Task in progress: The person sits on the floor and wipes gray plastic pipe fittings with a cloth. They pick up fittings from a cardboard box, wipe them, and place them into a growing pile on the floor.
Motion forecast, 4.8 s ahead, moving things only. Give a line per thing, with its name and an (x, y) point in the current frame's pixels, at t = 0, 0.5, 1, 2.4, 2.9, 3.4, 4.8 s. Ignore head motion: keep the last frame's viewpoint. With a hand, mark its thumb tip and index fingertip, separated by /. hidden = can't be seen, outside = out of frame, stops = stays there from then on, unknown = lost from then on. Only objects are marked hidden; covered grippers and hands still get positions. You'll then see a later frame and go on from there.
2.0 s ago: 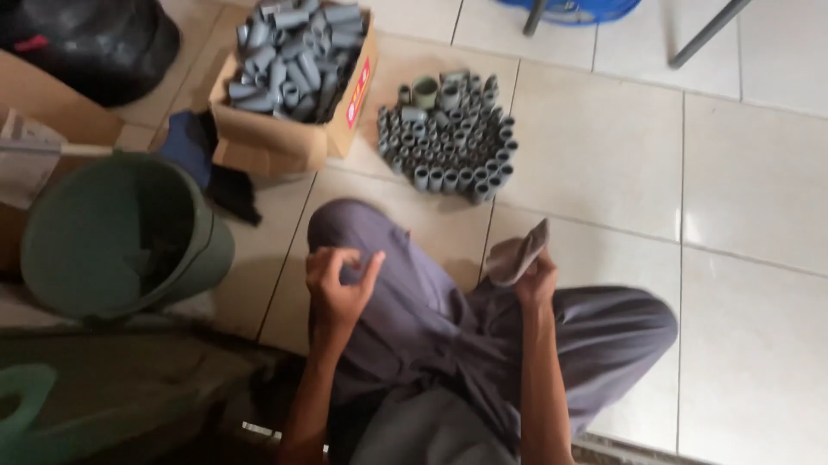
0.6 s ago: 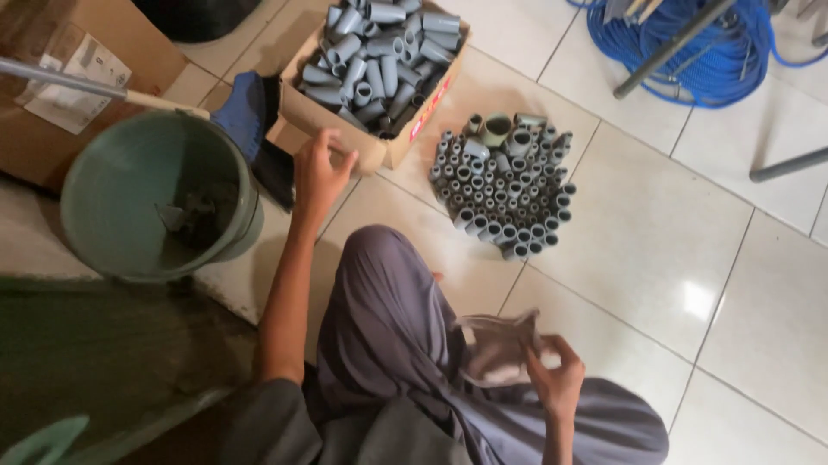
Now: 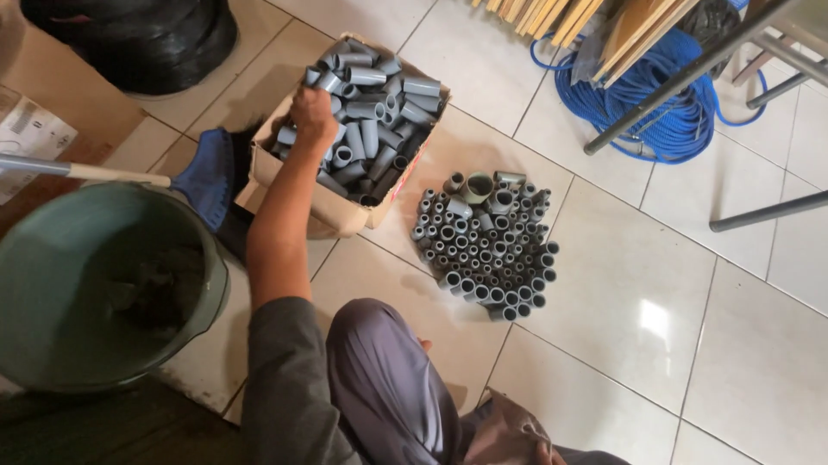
brownish wiping cloth: outside outside outside (510, 444) (515, 449) (514, 442) (512, 443)
gray plastic pipe fitting: hidden (447, 230) (521, 413) (510, 393) stops
left hand: (323, 109)/(319, 98) (443, 228)/(424, 186) (530, 412)/(533, 383) (514, 395)/(512, 368) (511, 395)/(511, 370) (511, 402)/(512, 373) (511, 394)/(509, 374)

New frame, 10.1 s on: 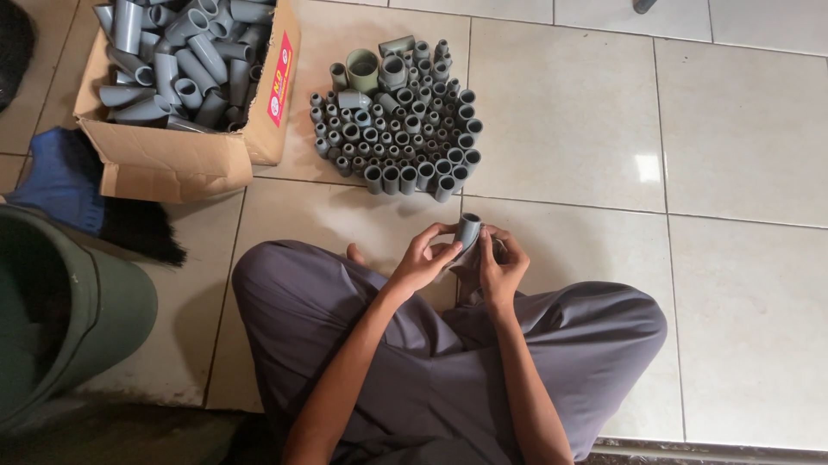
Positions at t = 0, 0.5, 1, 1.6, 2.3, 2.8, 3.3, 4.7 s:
gray plastic pipe fitting: (466, 235) (465, 240) (454, 228) (450, 227) (459, 235) (466, 242) (464, 239) (459, 231)
right hand: (483, 229)/(480, 228) (477, 230)/(475, 231) (466, 236)/(467, 237) (461, 237)/(463, 237) (467, 239)/(472, 238) (480, 235)/(481, 233) (473, 237)/(475, 237) (465, 236)/(466, 237)

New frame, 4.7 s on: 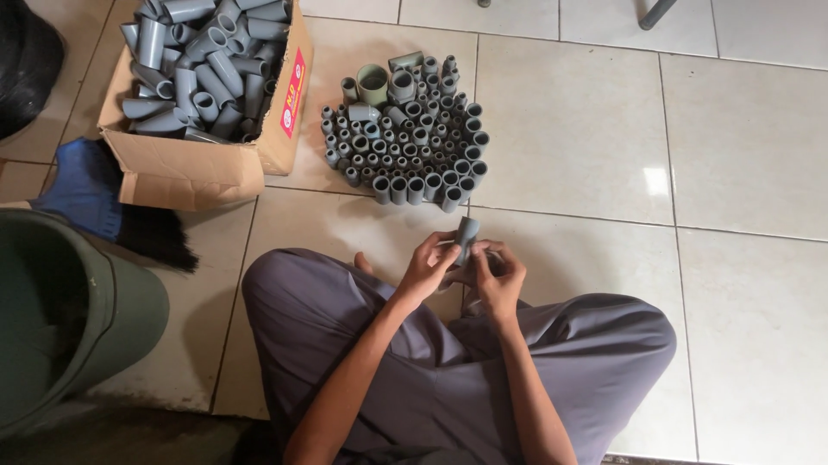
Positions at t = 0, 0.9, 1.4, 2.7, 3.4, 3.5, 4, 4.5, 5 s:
left hand: (459, 246)/(459, 235) (458, 244)/(457, 229) (465, 253)/(465, 238) (462, 253)/(456, 231) (460, 247)/(458, 236) (467, 254)/(461, 240) (461, 255)/(458, 232) (468, 260)/(464, 240) (472, 263)/(467, 243)

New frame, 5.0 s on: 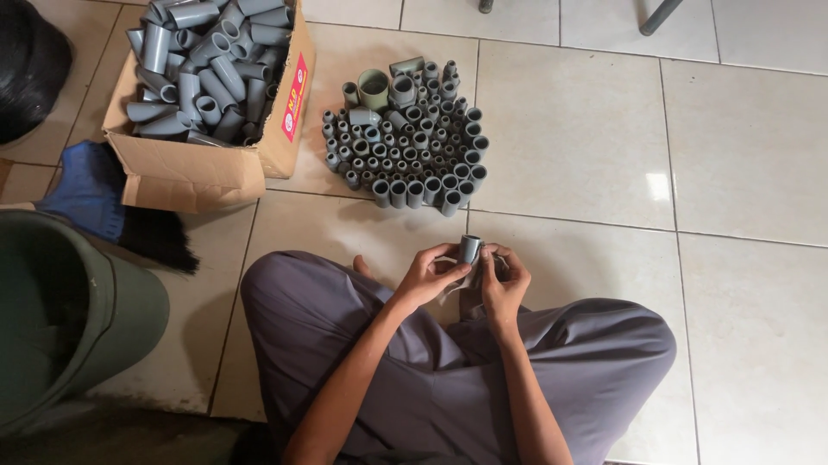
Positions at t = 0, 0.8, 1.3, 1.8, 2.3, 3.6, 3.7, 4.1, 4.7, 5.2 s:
gray plastic pipe fitting: (468, 256) (463, 248) (470, 251) (464, 250) (455, 243) (464, 250) (456, 246) (465, 251) (474, 259) (462, 253)
left hand: (472, 267)/(468, 248) (468, 259)/(462, 247) (465, 257)/(461, 249) (461, 252)/(459, 243) (456, 248)/(446, 230) (467, 261)/(461, 240) (459, 252)/(455, 238) (458, 255)/(456, 236) (469, 265)/(468, 245) (459, 259)/(463, 241)

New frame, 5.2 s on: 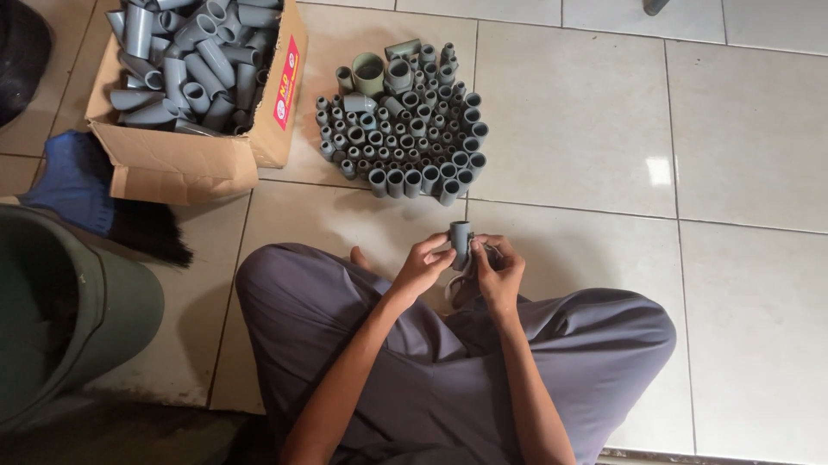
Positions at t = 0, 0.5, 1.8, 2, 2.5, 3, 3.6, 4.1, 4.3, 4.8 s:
brownish wiping cloth: (464, 282) (465, 280) (465, 290) (467, 288) (472, 278) (464, 283) (460, 275) (448, 264) (442, 272) (439, 284)
gray plastic pipe fitting: (461, 244) (461, 240) (467, 260) (452, 255) (460, 258) (456, 252) (446, 227) (433, 219) (437, 221) (440, 228)
left hand: (458, 250)/(462, 232) (455, 243)/(453, 230) (457, 238)/(462, 225) (453, 238)/(443, 220) (463, 243)/(461, 230) (465, 250)/(456, 222) (451, 232)/(437, 203) (439, 226)/(422, 198) (443, 228)/(426, 199) (445, 238)/(429, 199)
right hand: (474, 241)/(475, 241) (471, 243)/(472, 242) (475, 245)/(474, 244) (462, 249)/(463, 247) (476, 237)/(480, 233) (469, 248)/(465, 245) (465, 247)/(475, 248) (443, 258)/(459, 230) (449, 253)/(453, 238) (438, 255)/(434, 267)

